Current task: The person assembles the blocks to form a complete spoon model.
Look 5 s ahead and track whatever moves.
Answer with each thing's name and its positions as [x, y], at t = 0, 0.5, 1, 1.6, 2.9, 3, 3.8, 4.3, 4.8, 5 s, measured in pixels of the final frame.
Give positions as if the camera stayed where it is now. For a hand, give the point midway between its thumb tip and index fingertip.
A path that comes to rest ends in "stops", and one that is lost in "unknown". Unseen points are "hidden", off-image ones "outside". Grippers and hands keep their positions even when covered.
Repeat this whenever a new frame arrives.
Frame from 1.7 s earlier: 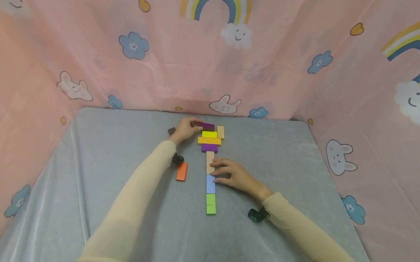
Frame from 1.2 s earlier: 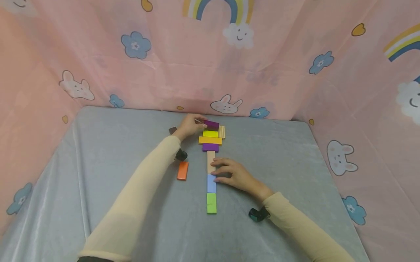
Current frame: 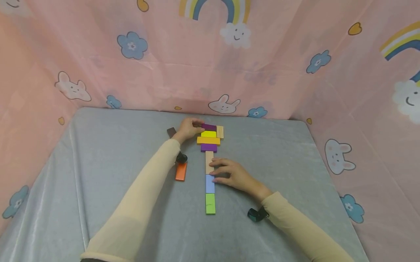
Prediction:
left hand: [210, 126] [210, 126] [209, 126] [208, 122] [178, 134] stops

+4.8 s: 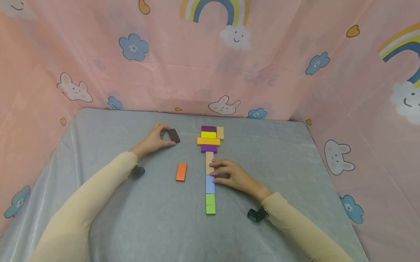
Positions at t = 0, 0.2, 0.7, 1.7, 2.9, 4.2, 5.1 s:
dark brown block: [174, 135] [174, 135] [176, 135] [194, 130] [197, 131] hidden [198, 132]
left hand: [179, 136] [179, 137] [182, 133] [200, 129] [203, 131] unknown

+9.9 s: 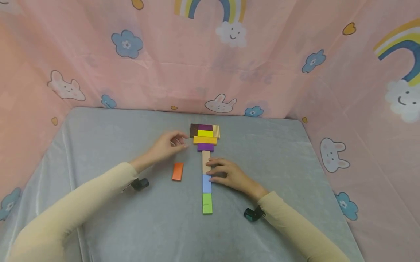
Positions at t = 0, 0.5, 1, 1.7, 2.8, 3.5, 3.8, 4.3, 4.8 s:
red-orange block: [178, 172] [178, 171] [182, 173] [184, 171] [203, 120] [205, 118] [205, 119] stops
left hand: [194, 143] [186, 173] [186, 173] [187, 171] [206, 121] stops

